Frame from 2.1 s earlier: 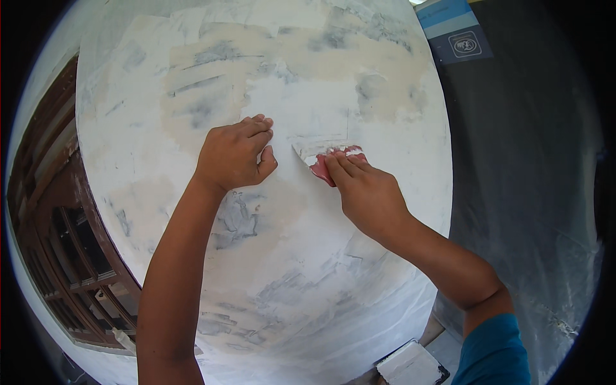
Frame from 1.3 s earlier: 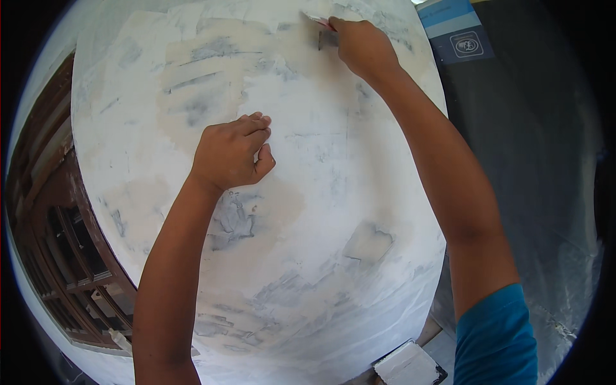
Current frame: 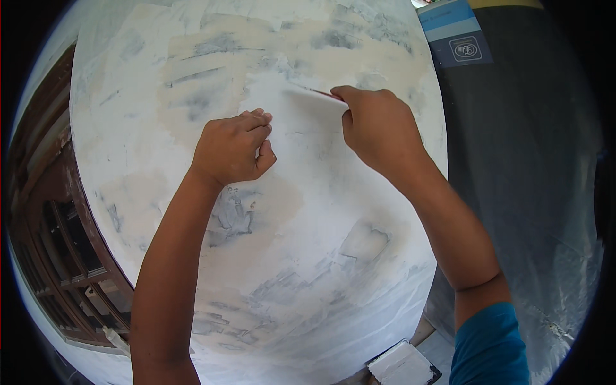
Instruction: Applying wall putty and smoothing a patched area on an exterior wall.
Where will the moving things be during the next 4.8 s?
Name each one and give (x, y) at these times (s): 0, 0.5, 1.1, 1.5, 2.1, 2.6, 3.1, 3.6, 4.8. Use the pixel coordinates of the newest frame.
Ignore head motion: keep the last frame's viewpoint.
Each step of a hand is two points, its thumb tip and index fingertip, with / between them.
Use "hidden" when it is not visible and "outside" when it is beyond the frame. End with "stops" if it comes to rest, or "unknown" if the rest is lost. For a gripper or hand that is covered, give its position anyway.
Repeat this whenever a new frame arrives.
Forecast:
red putty scraper: (321, 93) (309, 125) (328, 47) (314, 111) (309, 97) (307, 100) (279, 60) (246, 38) (271, 57)
left hand: (254, 140)/(264, 130) (256, 140)/(266, 129) (258, 140)/(266, 130) (257, 138)/(266, 130) (262, 136)/(268, 131) (261, 136)/(267, 131) (265, 135)/(271, 130) (270, 134)/(272, 131) (269, 146)/(271, 137)
right hand: (356, 116)/(346, 105) (346, 136)/(327, 121) (358, 69)/(345, 54) (341, 117)/(330, 112) (347, 106)/(335, 104) (333, 95)/(318, 83) (298, 68)/(287, 64) (279, 32)/(264, 28) (298, 47)/(283, 49)

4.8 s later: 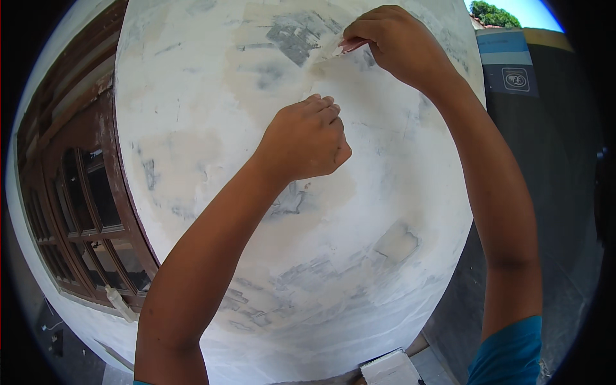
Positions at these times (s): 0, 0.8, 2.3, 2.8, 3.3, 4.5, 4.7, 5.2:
red putty scraper: (342, 46) (319, 43) (288, 49) (313, 24) (308, 30) (351, 27) (329, 89) (338, 72)
left hand: (327, 131)/(329, 124) (191, 54)/(199, 39) (192, 55)/(202, 43) stops
right hand: (370, 43)/(354, 41) (352, 39)/(337, 40) (318, 61)/(298, 45) (355, 32)/(326, 16) (351, 36)/(323, 21) (382, 44)/(362, 27) (351, 108)/(341, 86) (355, 98)/(345, 71)

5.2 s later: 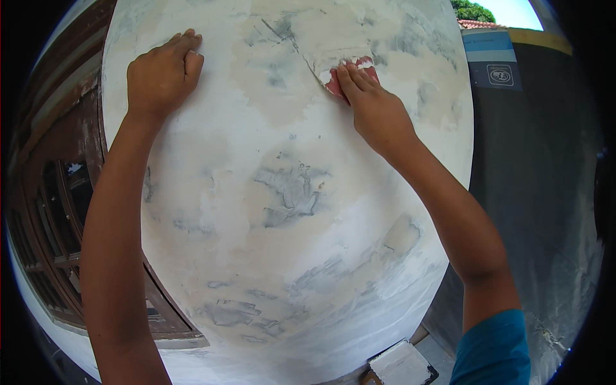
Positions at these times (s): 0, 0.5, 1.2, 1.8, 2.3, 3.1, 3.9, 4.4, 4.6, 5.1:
red putty scraper: (340, 71) (339, 34) (283, 36) (337, 41) (378, 25) (367, 111) (382, 4) (390, 136) (388, 27) (374, 81)
right hand: (357, 97)/(346, 70) (369, 53)/(359, 39) (315, 48)/(303, 38) (364, 57)/(352, 41) (408, 53)/(392, 34) (389, 120)/(376, 111) (404, 15)/outside (414, 148)/(398, 133) (415, 41)/(392, 20) (402, 86)/(382, 75)

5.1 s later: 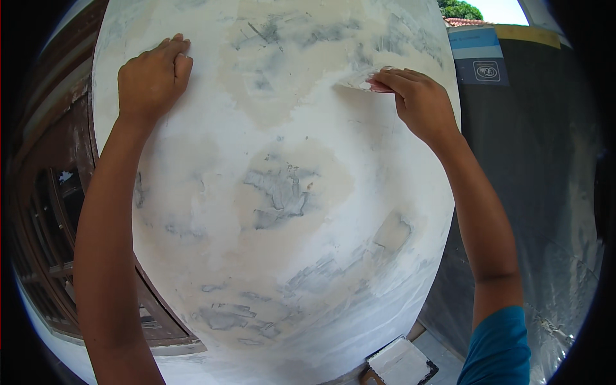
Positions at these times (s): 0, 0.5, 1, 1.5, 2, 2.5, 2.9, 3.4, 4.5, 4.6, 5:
red putty scraper: (369, 81) (377, 102) (358, 45) (338, 29) (343, 15) (354, 22) (356, 27) (366, 76) (367, 355) (371, 360) (398, 375)
left hand: (178, 54)/(183, 44) (181, 50)/(185, 41) (185, 47)/(188, 41) (184, 45)/(187, 39) (186, 45)/(187, 41) (183, 45)/(185, 40) (181, 46)/(185, 40) (183, 49)/(185, 43) (317, 361)/(318, 351) (321, 370)/(322, 361) outside
right hand: (397, 86)/(377, 74) (394, 113)/(382, 97) (386, 57)/(367, 46) (366, 42)/(349, 26) (377, 31)/(356, 18) (387, 38)/(369, 19) (388, 39)/(370, 24) (392, 91)/(376, 72) (376, 364)/(377, 353) (378, 368)/(379, 357) (407, 380)/(407, 369)

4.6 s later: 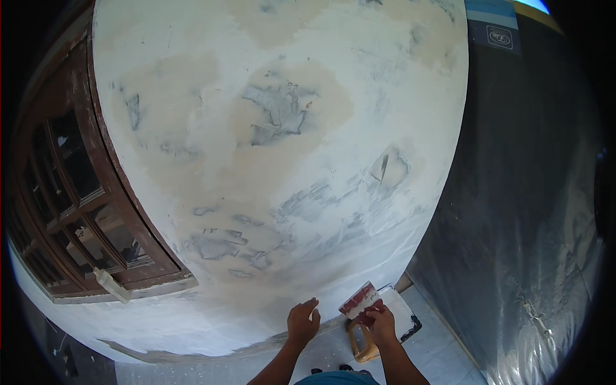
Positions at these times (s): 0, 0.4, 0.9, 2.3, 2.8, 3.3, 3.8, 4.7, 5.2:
red putty scraper: (361, 303) (386, 324) (410, 322) (376, 317) (372, 314) (377, 322) stops
left hand: (312, 310)/(313, 301) (313, 354)/(310, 356) (341, 346)/(341, 349) (361, 330)/(363, 336) stops
right hand: (368, 313)/(369, 302) (394, 329)/(395, 318) (413, 326)/(413, 321) (379, 313)/(380, 313) (378, 312)/(377, 312) (385, 320)/(380, 320) (382, 319)/(382, 318) (383, 325)/(381, 324) (387, 324)/(385, 321)

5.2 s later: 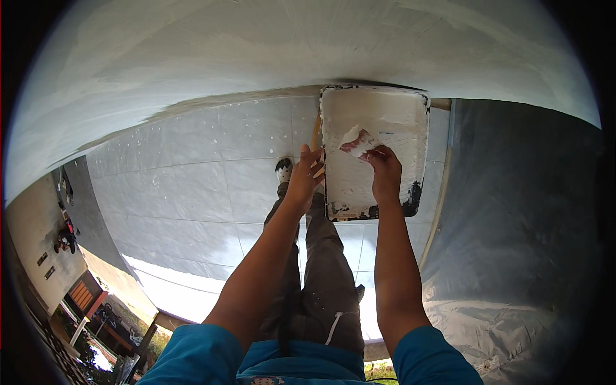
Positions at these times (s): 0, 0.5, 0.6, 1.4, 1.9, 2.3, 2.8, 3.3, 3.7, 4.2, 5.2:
red putty scraper: (360, 143) (357, 148) (360, 146) (362, 145) (367, 146) (367, 146) (357, 143) (353, 143) (350, 140) (359, 147) (508, 178)
right hand: (369, 157)/(370, 147) (368, 157)/(368, 153) (368, 156)/(367, 152) (367, 155)/(370, 152) (371, 156)/(370, 152) (375, 155)/(374, 148) (366, 149)/(365, 145) (360, 153)/(359, 145) (355, 148)/(354, 138) (370, 155)/(368, 148) (502, 223)/(510, 189)

